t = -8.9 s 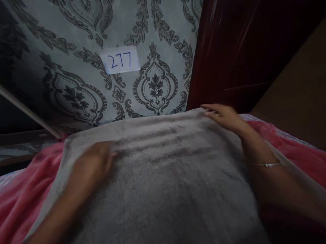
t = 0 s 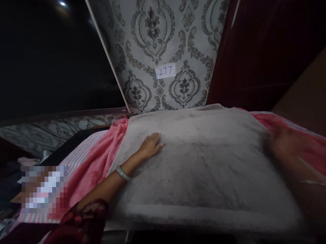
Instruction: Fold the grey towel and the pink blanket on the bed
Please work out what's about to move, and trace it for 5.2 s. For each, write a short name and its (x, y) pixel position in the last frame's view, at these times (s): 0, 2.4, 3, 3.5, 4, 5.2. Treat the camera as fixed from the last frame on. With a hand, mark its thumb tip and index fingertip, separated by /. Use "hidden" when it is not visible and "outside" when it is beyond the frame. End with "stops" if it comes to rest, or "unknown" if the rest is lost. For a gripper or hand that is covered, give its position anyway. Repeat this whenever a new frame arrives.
grey towel: (194, 156) (198, 155) (189, 151) (184, 150) (187, 152) (199, 166)
left hand: (162, 143)/(161, 134) (156, 144)/(158, 146) (153, 136)/(154, 138) (154, 137)/(154, 138) (155, 138)/(156, 140) (139, 152)/(141, 150)
right hand: (266, 129)/(270, 127) (289, 143)/(292, 147) (303, 130)/(301, 139) (277, 137)/(277, 132) (248, 141)/(245, 141) (315, 158)/(311, 153)

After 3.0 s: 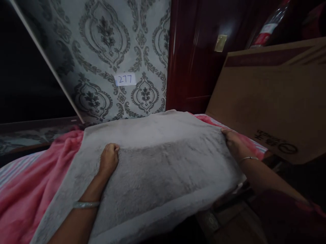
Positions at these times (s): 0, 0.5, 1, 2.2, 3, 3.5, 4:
grey towel: (155, 156) (151, 156) (154, 158) (164, 168) (162, 173) (150, 160) (145, 153)
left hand: (117, 148)/(118, 150) (118, 149)/(118, 151) (120, 151)/(122, 152) (99, 171)/(102, 169) outside unknown
right hand: (218, 126)/(219, 132) (209, 133)/(209, 129) (195, 139)/(193, 139) (223, 142)/(222, 139) unknown

